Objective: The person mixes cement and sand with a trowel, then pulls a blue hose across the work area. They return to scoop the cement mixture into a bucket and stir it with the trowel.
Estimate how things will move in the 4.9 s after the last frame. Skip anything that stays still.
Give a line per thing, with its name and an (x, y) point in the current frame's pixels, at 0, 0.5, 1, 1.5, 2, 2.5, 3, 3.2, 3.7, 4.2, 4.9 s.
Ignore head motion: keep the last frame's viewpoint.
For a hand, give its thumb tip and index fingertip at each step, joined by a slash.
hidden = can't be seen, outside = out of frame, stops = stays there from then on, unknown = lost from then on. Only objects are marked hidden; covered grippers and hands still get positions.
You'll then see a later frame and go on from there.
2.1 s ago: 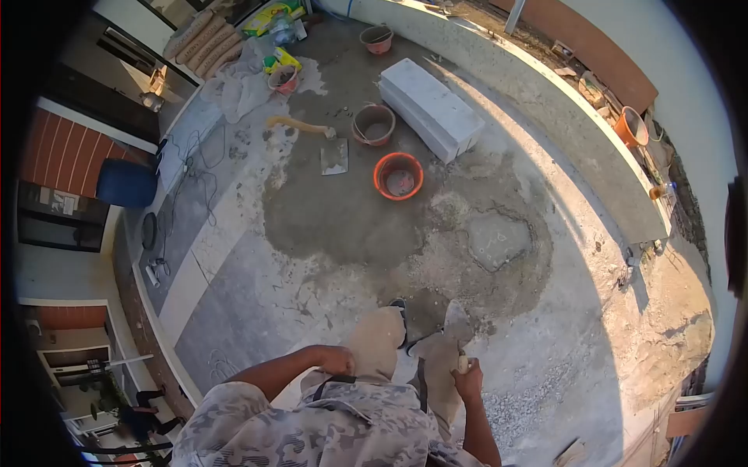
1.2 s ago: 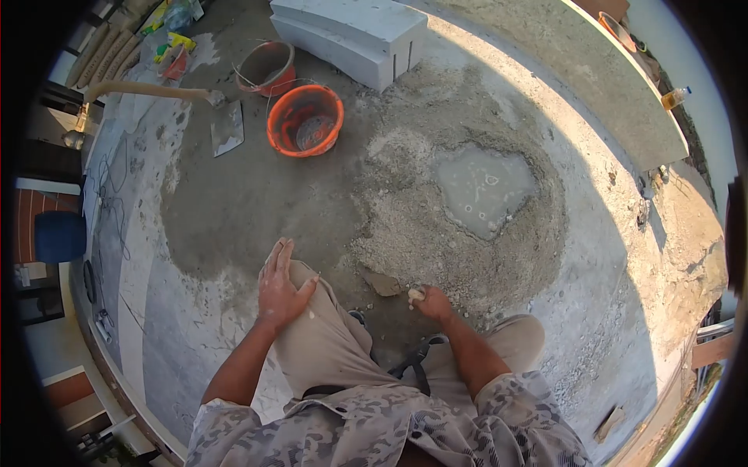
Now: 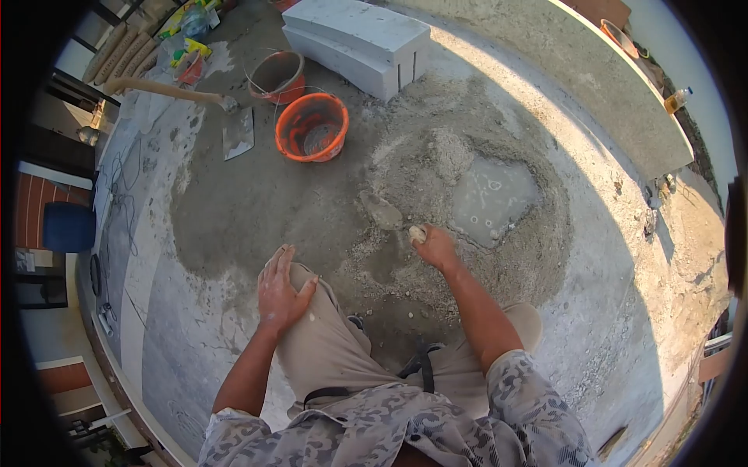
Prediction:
wooden-handled metal trowel: (393, 219) (421, 196) (441, 265) (426, 311) (494, 273) (539, 312) (560, 223) (583, 241) (557, 232) (561, 305) (539, 252)
left hand: (311, 281)/(290, 248) (311, 283)/(291, 251) (321, 270)/(305, 240) (322, 266)/(308, 237) (323, 265)/(310, 238) (305, 272)/(293, 246) (307, 267)/(296, 242) (303, 270)/(289, 246) (298, 276)/(284, 251) (297, 278)/(283, 254) (311, 266)/(296, 241)
right hand: (414, 241)/(422, 230) (423, 216)/(433, 210) (459, 280)/(466, 271) (454, 310)/(458, 302) (524, 287)/(532, 280) (521, 320)/(526, 323) (557, 239)/(565, 232) (564, 266)/(567, 265) (554, 245)/(552, 245) (543, 310)/(541, 315) (532, 268)/(529, 269)

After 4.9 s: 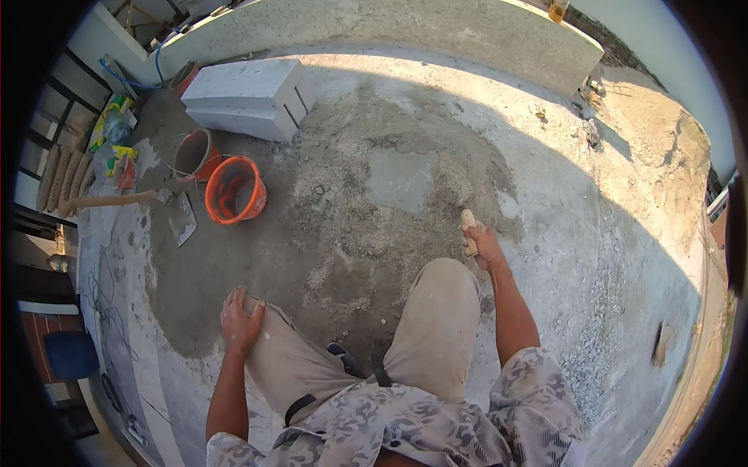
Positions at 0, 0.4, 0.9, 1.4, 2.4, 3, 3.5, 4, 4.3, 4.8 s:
wooden-handled metal trowel: (464, 210) (433, 152) (418, 306) (382, 255) (354, 262) (393, 337) (425, 317) (403, 267) (392, 224) (363, 255)
right hand: (463, 227)/(463, 230) (445, 203)/(452, 187) (471, 293)/(469, 289) (415, 256)/(417, 246) (375, 282)/(380, 272) (416, 315)/(414, 307) (438, 289)/(435, 284) (434, 255)/(432, 250) (427, 231)/(427, 224) (388, 265)/(392, 250)

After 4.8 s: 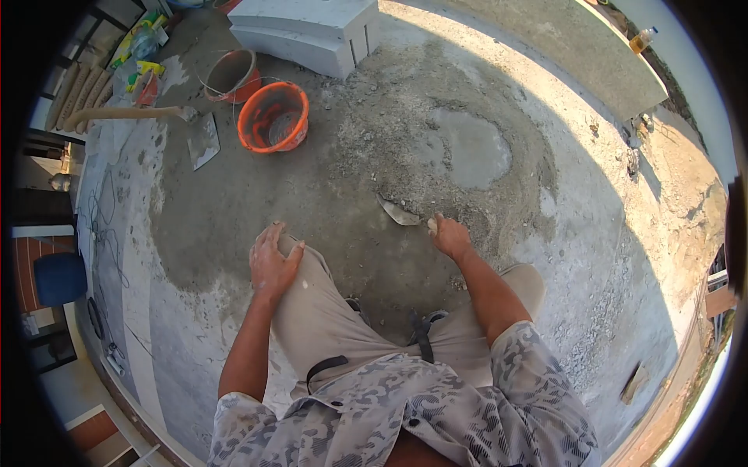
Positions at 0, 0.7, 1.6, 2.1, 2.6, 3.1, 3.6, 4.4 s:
wooden-handled metal trowel: (407, 216) (564, 247) (511, 244) (507, 217) (497, 239) (519, 307) (469, 280) (426, 283)
right hand: (432, 233)/(437, 218) (542, 265)/(547, 271) (491, 269)/(504, 270) (495, 239)/(506, 239) (477, 254)/(486, 255) (496, 301)/(496, 308) (457, 288)/(461, 291) (479, 291)/(480, 282)

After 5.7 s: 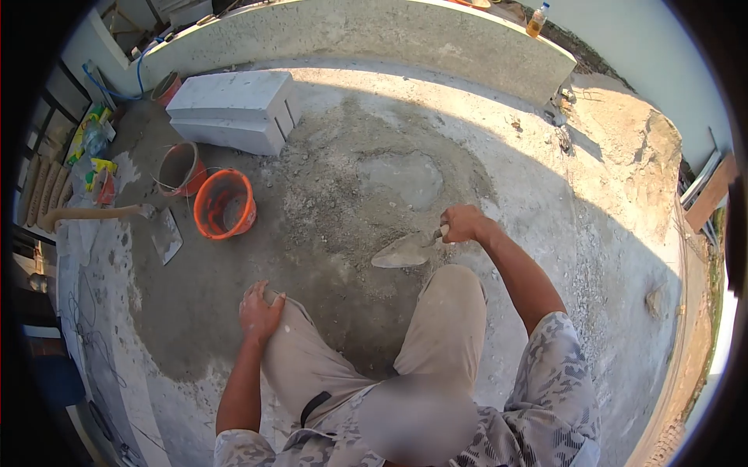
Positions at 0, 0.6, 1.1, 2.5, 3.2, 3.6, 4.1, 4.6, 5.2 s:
wooden-handled metal trowel: (410, 249) (515, 211) (499, 201) (463, 147) (472, 193) (504, 200) (456, 215) (479, 189) (451, 145)
left hand: (280, 297)/(264, 283) (287, 271)/(275, 259) (228, 312)/(224, 313) (189, 268)/(183, 273) (199, 230)/(192, 232) (209, 229)/(201, 230) (214, 224)/(204, 227) (215, 224)/(207, 227) (211, 241)/(202, 242)
right hand: (445, 236)/(450, 228) (516, 234)/(522, 231) (496, 213)/(501, 211) (465, 162)/(469, 154) (469, 203)/(474, 199) (489, 222)/(498, 224) (454, 232)/(464, 232) (476, 215)/(485, 214) (460, 164)/(466, 160)

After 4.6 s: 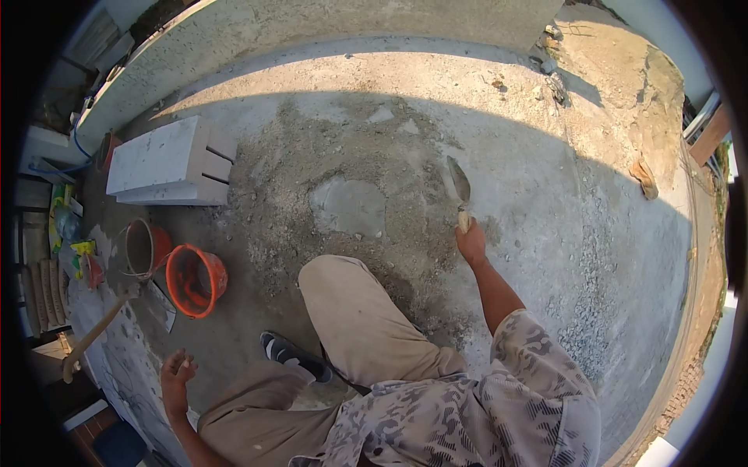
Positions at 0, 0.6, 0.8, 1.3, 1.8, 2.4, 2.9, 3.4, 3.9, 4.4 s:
wooden-handled metal trowel: (460, 193) (416, 142) (423, 130) (440, 169) (510, 228) (432, 234) (424, 174) (282, 202) (269, 208) (218, 243)
bright orange plastic bucket: (196, 280) (196, 280) (196, 280) (196, 280) (196, 280) (196, 280) (196, 280) (196, 280) (177, 293) (172, 324)
left hand: (185, 361)/(181, 351) (190, 374)/(185, 364) (188, 371)/(182, 361) (186, 373)/(180, 363) (187, 360)/(182, 350) (187, 351)/(181, 339) (189, 358)/(182, 345) (161, 319)/(151, 317) (146, 296)/(152, 298) (196, 285)/(207, 282)
right hand: (460, 228)/(471, 223) (432, 167)/(439, 158) (421, 156)/(428, 149) (449, 197)/(455, 190) (492, 251)/(499, 253) (433, 254)/(446, 247) (427, 212)/(438, 203) (312, 234)/(321, 224) (295, 243)/(307, 236) (240, 269)/(238, 236)

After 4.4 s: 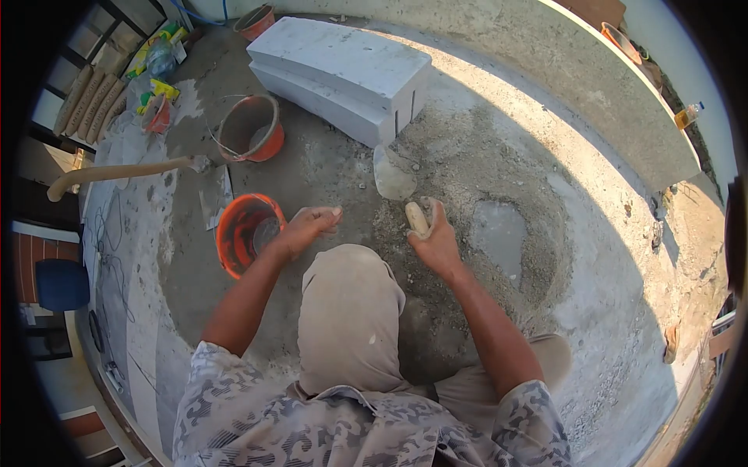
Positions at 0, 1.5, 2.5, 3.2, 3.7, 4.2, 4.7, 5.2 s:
wooden-handled metal trowel: (402, 189) (408, 209) (430, 143) (476, 136) (519, 163) (495, 193) (378, 261) (425, 272)
left hand: (338, 212)/(340, 217) (399, 262)/(393, 245) (427, 175)/(419, 176) (467, 159)/(459, 153) (490, 177)/(499, 160) (466, 264)/(468, 209) (324, 349)/(299, 305) (338, 278)/(329, 240)
right hand: (411, 233)/(430, 199) (518, 285)/(527, 263) (530, 291)/(540, 274) (542, 306)/(554, 289) (547, 292)/(557, 275) (471, 221)/(461, 213) (385, 293)/(394, 286) (427, 311)/(437, 306)

